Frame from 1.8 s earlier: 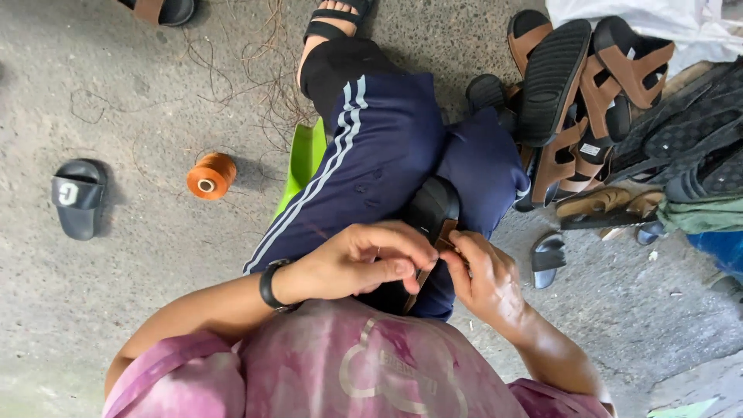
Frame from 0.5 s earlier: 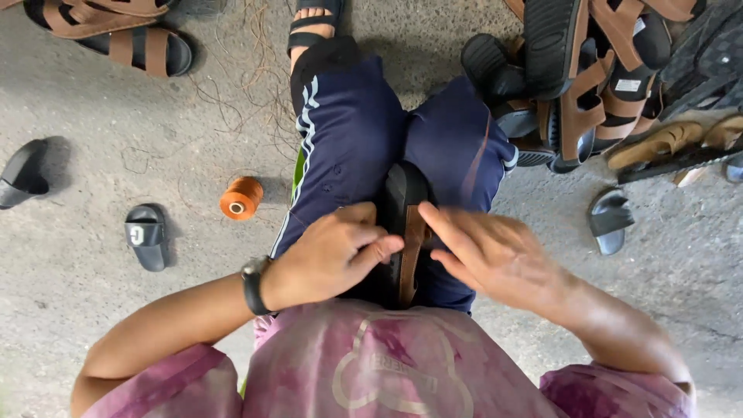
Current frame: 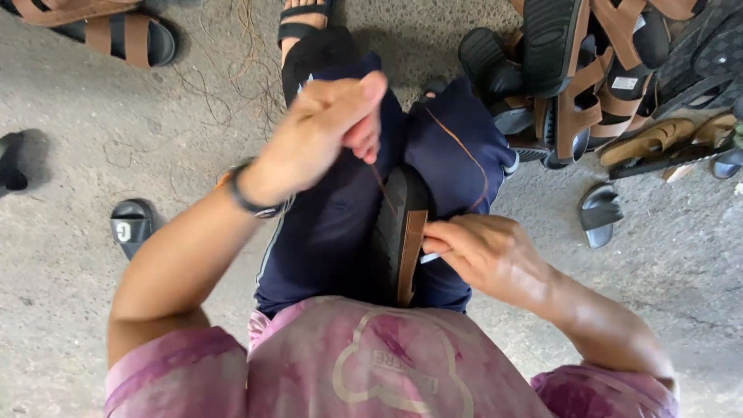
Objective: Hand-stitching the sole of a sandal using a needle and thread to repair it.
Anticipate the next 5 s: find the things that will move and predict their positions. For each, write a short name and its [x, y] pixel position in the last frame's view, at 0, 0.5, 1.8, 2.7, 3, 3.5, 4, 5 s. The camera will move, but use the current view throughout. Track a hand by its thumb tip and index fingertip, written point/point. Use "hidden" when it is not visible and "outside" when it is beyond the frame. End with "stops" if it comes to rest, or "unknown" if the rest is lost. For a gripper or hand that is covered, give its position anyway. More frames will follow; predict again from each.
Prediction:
brown-strapped sandal with black sole: [402, 237] [402, 238] [387, 241] [396, 240] [405, 238] [390, 243] [395, 250] [400, 239]
stitching awl needle: [431, 257] [457, 224] [443, 226] [454, 237] [449, 275] [425, 263] [399, 249] [452, 213]
length of brown stitching thread: [383, 189] [388, 221] [417, 133] [438, 137] [450, 236] [389, 244] [378, 227] [413, 218]
left hand: [373, 79]/[354, 133] [397, 245]/[395, 201] [385, 253]/[381, 204] [392, 247]/[386, 239] [409, 252]/[426, 247] [387, 256]/[371, 244] [359, 233]/[373, 256] [386, 230]/[395, 176]
right hand: [435, 237]/[429, 224] [456, 220]/[421, 214] [441, 232]/[410, 214] [453, 234]/[413, 220] [478, 270]/[438, 261] [639, 214]/[641, 197] [423, 227]/[419, 228] [460, 222]/[423, 206]

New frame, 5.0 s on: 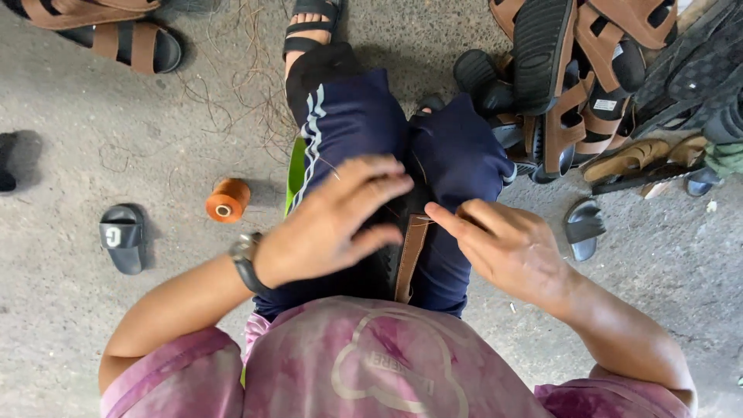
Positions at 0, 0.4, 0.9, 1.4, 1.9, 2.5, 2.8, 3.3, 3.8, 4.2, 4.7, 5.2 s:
brown-strapped sandal with black sole: [409, 239] [405, 245] [400, 259] [404, 261] [404, 250] [402, 245] [403, 245] [402, 246] [399, 248] [398, 248] [403, 239] [391, 244]
length of brown stitching thread: [423, 218] [413, 225] [382, 228] [393, 228] [391, 224] [390, 224] [391, 224] [391, 224] [392, 224] [390, 225] [311, 196] [285, 226]
left hand: [396, 230]/[407, 178] [407, 255]/[399, 190] [375, 238]/[393, 201] [398, 243]/[400, 199] [401, 243]/[401, 199] [400, 243]/[402, 200] [402, 243]/[403, 199] [403, 243]/[402, 199] [401, 242]/[401, 200] [405, 243]/[404, 201] [401, 244]/[397, 203] [363, 235]/[372, 235]
right hand: [463, 225]/[429, 209] [455, 228]/[420, 215] [450, 235]/[416, 223] [459, 232]/[421, 222] [463, 233]/[423, 215] [468, 232]/[425, 215] [465, 230]/[428, 214] [464, 230]/[428, 214] [465, 223]/[432, 213] [448, 225]/[433, 213] [438, 222]/[433, 212] [447, 228]/[444, 209]

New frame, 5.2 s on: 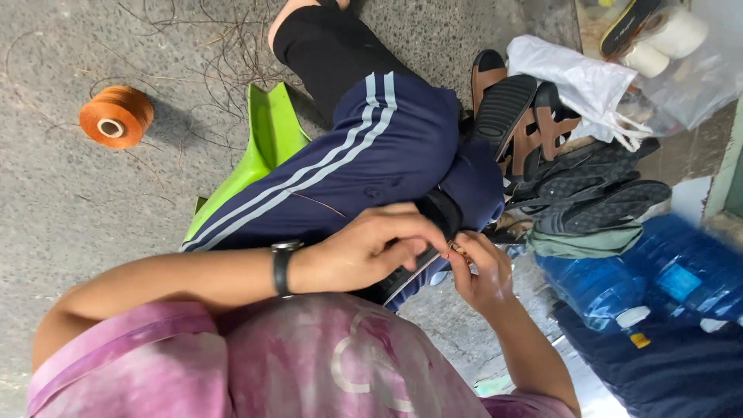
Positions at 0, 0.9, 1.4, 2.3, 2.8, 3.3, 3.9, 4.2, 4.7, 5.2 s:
brown-strapped sandal with black sole: [416, 255] [416, 271] [420, 269] [449, 275] [451, 269] [441, 255] [449, 271] [445, 266] [442, 265] [426, 259]
stitching awl needle: [457, 250] [452, 246] [448, 244] [469, 267] [457, 243] [444, 250] [490, 262] [487, 260] hidden hidden
length of brown stitching thread: [325, 206] [461, 238] [455, 232] [459, 254] [458, 235] [452, 188] [462, 249] [459, 245] [457, 247] [382, 180]
left hand: [425, 246]/[440, 250] [437, 267]/[465, 230] [425, 264]/[463, 218] [443, 275]/[482, 214] [462, 217]/[443, 245] [493, 85]/[458, 129] [442, 264]/[473, 228] [443, 263]/[465, 228] [444, 264]/[463, 229] [434, 263]/[449, 226]
right hand: [449, 251]/[457, 235] [505, 286]/[495, 259] [448, 255]/[453, 242] [461, 276]/[487, 244] [464, 234]/[461, 223] [455, 226]/[454, 209] [486, 263]/[468, 246] [483, 260]/[467, 241] [479, 264]/[461, 245] [447, 253]/[444, 239]

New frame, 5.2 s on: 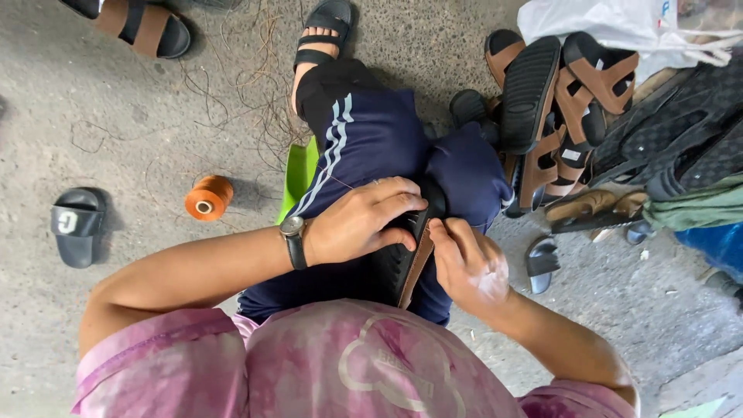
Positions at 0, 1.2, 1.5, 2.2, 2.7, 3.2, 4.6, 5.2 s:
brown-strapped sandal with black sole: [413, 246] [435, 251] [431, 267] [428, 259] [414, 268] [395, 268] [403, 274] [437, 267]
stitching awl needle: hidden [429, 277] [433, 240] [423, 329] [374, 320] hidden [546, 291] [603, 239]
length of brown stitching thread: [342, 182] [470, 234] [410, 234] [411, 213] [398, 254] [436, 286] [458, 250] [496, 216]
left hand: [418, 248]/[420, 209] [433, 255]/[433, 214] [427, 254]/[419, 217] [376, 175]/[391, 152] [393, 238]/[401, 225] [386, 235]/[382, 213] [403, 247]/[402, 218] [435, 267]/[447, 209]
right hand: [441, 237]/[433, 225] [451, 286]/[427, 275] [457, 238]/[450, 229] [438, 319]/[417, 296] [386, 317]/[359, 305] [464, 333]/[450, 325] [515, 276]/[509, 265] [593, 205]/[593, 191]

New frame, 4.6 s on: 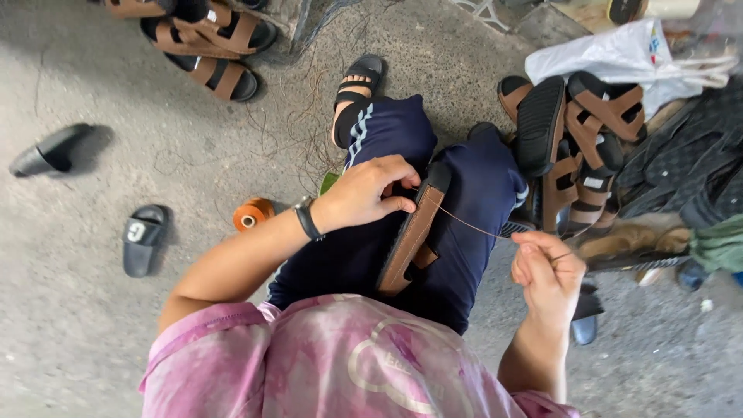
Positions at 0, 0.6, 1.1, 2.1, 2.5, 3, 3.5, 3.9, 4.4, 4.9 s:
brown-strapped sandal with black sole: [414, 230] [442, 211] [445, 202] [430, 204] [429, 205] [418, 214] [466, 203] [528, 211] [506, 204] [502, 204]
stitching awl needle: [557, 258] [604, 198] [458, 247] [471, 210] [476, 194] [429, 167] [514, 221] [576, 261] [561, 244] [563, 237]
length of brown stitching thread: [469, 224] [501, 185] [445, 228] [465, 174] [410, 170] [411, 174] [476, 180] [537, 197] [524, 194] [503, 190]
left hand: [416, 211]/[415, 185] [444, 224]/[451, 167] [445, 217]/[451, 160] [417, 209]/[402, 187] [365, 128]/[345, 123] [420, 202]/[422, 147] [433, 230]/[466, 150] [498, 208]/[568, 161] [475, 178]/[494, 158] [470, 132]/[489, 155]
right hand: [526, 247]/[518, 235] [590, 169]/[587, 155] [455, 239]/[456, 220] [512, 189]/[504, 163] [466, 193]/[462, 181] [437, 160]/[435, 152] [517, 179]/[517, 166] [558, 241]/[582, 229] [547, 231]/[568, 216] [547, 223]/[565, 210]

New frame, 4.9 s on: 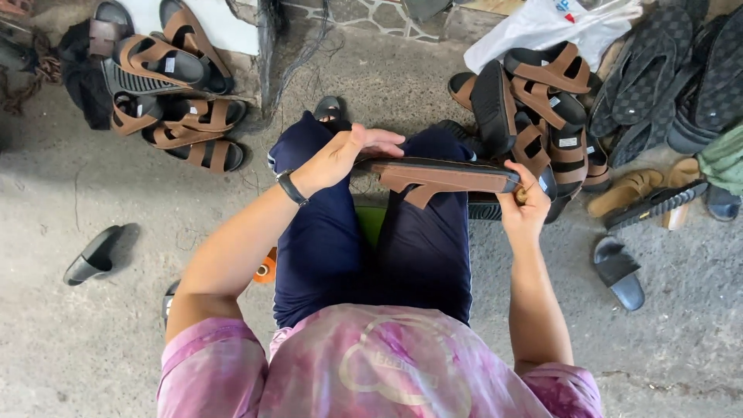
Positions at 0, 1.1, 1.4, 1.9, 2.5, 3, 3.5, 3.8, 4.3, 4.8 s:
brown-strapped sandal with black sole: [439, 178] [412, 225] [378, 228] [386, 201] [386, 201] [387, 203] [381, 207] [380, 212] [382, 207] [379, 204]
stitching awl needle: [519, 193] [446, 187] [399, 181] [420, 200] [416, 191] hidden hidden hidden [419, 202] [401, 194]
length of brown stitching thread: [435, 166] [401, 222] [353, 225] [399, 188] [413, 178] [415, 177] [376, 186] [398, 172] [298, 210] [370, 182]
left hand: [361, 123]/[402, 139] [391, 275]/[391, 231] [356, 236]/[338, 185] [390, 210]/[397, 161] [386, 211]/[394, 163] [389, 210]/[398, 161] [390, 212]/[398, 160] [388, 214]/[397, 162] [362, 214]/[360, 212] [367, 198]/[372, 192]
right hand: [501, 186]/[511, 169] [442, 188]/[413, 173] [395, 189]/[369, 169] [410, 201]/[404, 193] [418, 195]/[396, 182] [420, 192]/[402, 180] [411, 193]/[391, 180] [407, 195]/[388, 183] [411, 209]/[414, 190] [404, 203]/[401, 187]

